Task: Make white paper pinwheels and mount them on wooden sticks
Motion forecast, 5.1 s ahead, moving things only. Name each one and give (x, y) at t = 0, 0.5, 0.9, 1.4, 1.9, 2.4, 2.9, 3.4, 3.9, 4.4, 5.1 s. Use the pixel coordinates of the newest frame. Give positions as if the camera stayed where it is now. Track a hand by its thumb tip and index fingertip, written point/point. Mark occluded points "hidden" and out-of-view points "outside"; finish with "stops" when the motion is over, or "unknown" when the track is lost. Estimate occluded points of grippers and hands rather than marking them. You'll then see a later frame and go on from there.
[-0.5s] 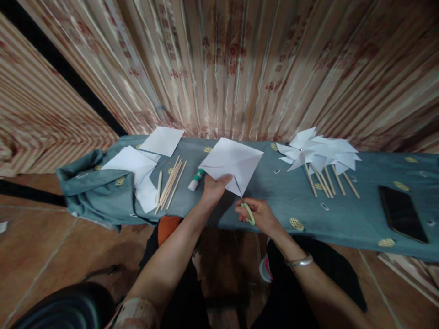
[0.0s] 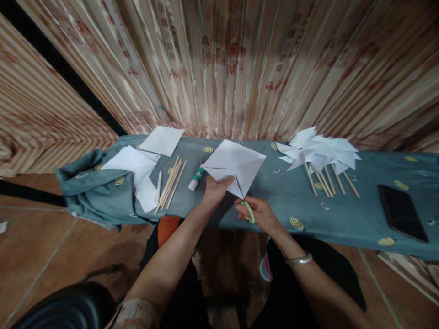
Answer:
white paper square with diagonal slits: (233, 166) (234, 167) (235, 167) (235, 168) (234, 168) (227, 163) (227, 163) (248, 183) (249, 172) (235, 168) (217, 155)
scissors with light green handles: (246, 202) (246, 202) (245, 202) (246, 202) (245, 201) (245, 203) (271, 196) (287, 177) (281, 175) (267, 176) (247, 198)
left hand: (235, 178)/(230, 172) (235, 179)/(230, 173) (236, 179)/(230, 174) (236, 180)/(230, 174) (236, 180)/(230, 174) (229, 173)/(224, 169) (228, 173)/(223, 167) (240, 191)/(237, 183) (233, 169)/(237, 173) (229, 169)/(232, 169) (207, 159)/(212, 157)
right hand: (234, 207)/(235, 207) (234, 206)/(235, 207) (234, 207)/(235, 207) (234, 207)/(236, 208) (234, 207)/(235, 208) (235, 210)/(236, 211) (263, 196)/(260, 199) (276, 179)/(272, 177) (268, 177)/(269, 176) (255, 174)/(255, 174) (241, 202)/(236, 206)

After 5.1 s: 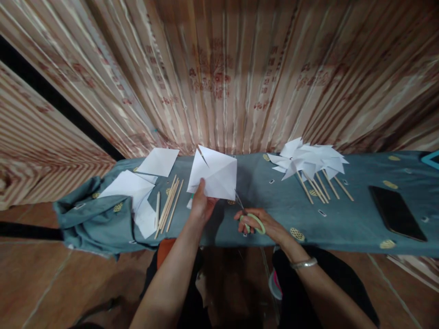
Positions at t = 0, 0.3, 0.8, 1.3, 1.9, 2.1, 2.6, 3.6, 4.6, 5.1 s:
white paper square with diagonal slits: (213, 174) (216, 175) (219, 177) (219, 176) (219, 177) (223, 178) (223, 179) (226, 182) stops
left hand: (204, 178)/(209, 176) (206, 179)/(211, 175) (209, 181)/(215, 178) (209, 181)/(215, 177) (209, 181)/(214, 177) (213, 182)/(217, 179) (212, 183)/(216, 178) (218, 185)/(220, 182) stops

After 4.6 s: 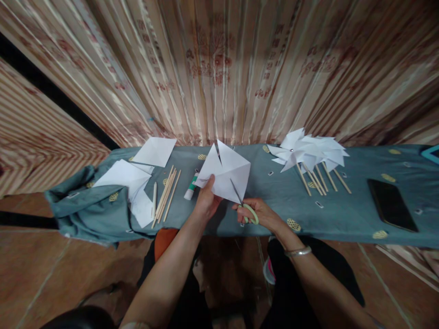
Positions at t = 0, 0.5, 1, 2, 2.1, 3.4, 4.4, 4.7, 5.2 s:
white paper square with diagonal slits: (224, 173) (224, 173) (224, 174) (210, 168) (209, 168) (241, 183) (210, 167) (214, 168) (218, 168)
scissors with light green handles: (244, 205) (243, 204) (243, 204) (243, 211) (249, 212) (271, 186) (242, 216) stops
left hand: (214, 176)/(219, 174) (215, 175)/(220, 174) (215, 177)/(220, 174) (200, 173)/(205, 167) (199, 172)/(203, 167) (220, 178)/(232, 180) (220, 177)/(212, 171) (223, 179)/(215, 174) (225, 180)/(219, 176)
right hand: (235, 212)/(235, 215) (234, 210)/(238, 215) (233, 211)/(236, 215) (236, 220)/(239, 220) (241, 219)/(243, 218) (255, 189)/(259, 185) (236, 219)/(231, 220) (233, 219)/(229, 220) (231, 218)/(229, 219)

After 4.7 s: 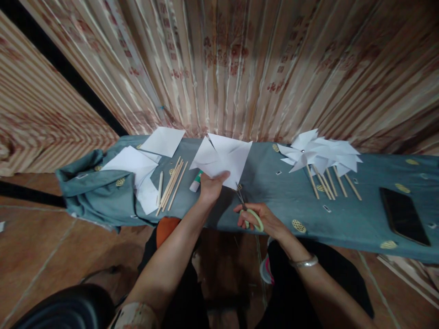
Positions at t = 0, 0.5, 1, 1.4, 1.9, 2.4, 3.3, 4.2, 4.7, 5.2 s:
white paper square with diagonal slits: (222, 161) (226, 162) (226, 162) (225, 161) (228, 163) (229, 164) (235, 169) stops
left hand: (231, 172)/(223, 168) (233, 174)/(226, 170) (233, 175)/(225, 169) (233, 174)/(225, 167) (232, 176)/(224, 166) (232, 177)/(226, 169) (238, 182)/(233, 178) (239, 184)/(235, 180) (239, 184)/(234, 181) (237, 182)/(232, 178)
right hand: (239, 213)/(234, 215) (237, 212)/(234, 214) (236, 213)/(235, 214) (236, 214)/(237, 215) (237, 213)/(237, 213) (236, 212)/(237, 212) (238, 211)/(239, 211) (237, 209)/(241, 212) (236, 207)/(243, 214) (236, 212)/(239, 212)

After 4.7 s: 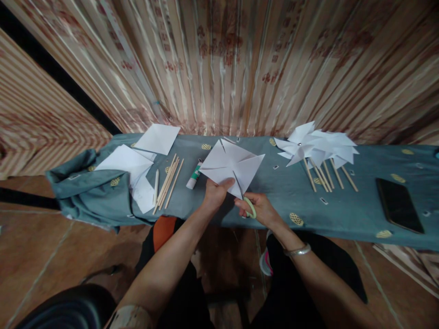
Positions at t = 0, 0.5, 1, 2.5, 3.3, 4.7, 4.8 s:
white paper square with diagonal slits: (232, 166) (229, 165) (227, 168) (237, 182) stops
scissors with light green handles: (245, 199) (244, 200) (261, 205) (283, 186) (285, 184) (288, 188) (288, 188)
left hand: (235, 179)/(230, 177) (233, 178)/(228, 174) (232, 180)/(226, 173) (243, 203)/(245, 191) (243, 203)/(244, 191) (244, 208)/(243, 186) (243, 206)/(242, 186)
right hand: (233, 203)/(240, 210) (233, 208)/(236, 208) (255, 209)/(256, 201) (286, 194)/(288, 189) (286, 190)/(288, 192) (258, 183)/(252, 181) (257, 183)/(252, 182)

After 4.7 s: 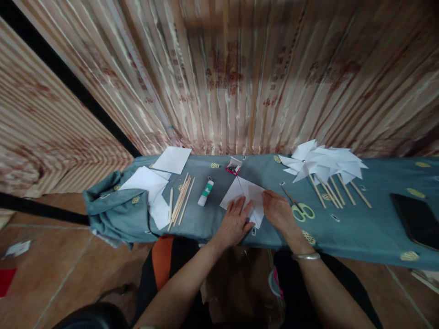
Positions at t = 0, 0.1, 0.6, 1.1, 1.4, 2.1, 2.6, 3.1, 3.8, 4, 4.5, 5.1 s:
green and white glue stick: (207, 190) (207, 190) (208, 190) (237, 189) (248, 187) (266, 183) (264, 187) (258, 192) (255, 190) (255, 189) (251, 189) (250, 191)
white glue stick cap: (202, 201) (202, 201) (204, 199) (230, 195) (233, 195) (212, 188) stops
left hand: (254, 224)/(253, 203) (254, 223)/(252, 203) (208, 198)/(206, 185) (234, 198)/(234, 190) (238, 200)/(236, 192) (230, 197)/(237, 189) (256, 226)/(255, 208) stops
right hand: (267, 200)/(261, 197) (266, 199)/(261, 198) (264, 197)/(261, 198) (241, 189)/(237, 189) (251, 182)/(248, 185) (266, 177)/(264, 181) (259, 187)/(260, 187) (253, 195)/(254, 192) (250, 194)/(253, 193) (249, 192)/(252, 192) (246, 192)/(249, 192) (245, 195)/(248, 193)

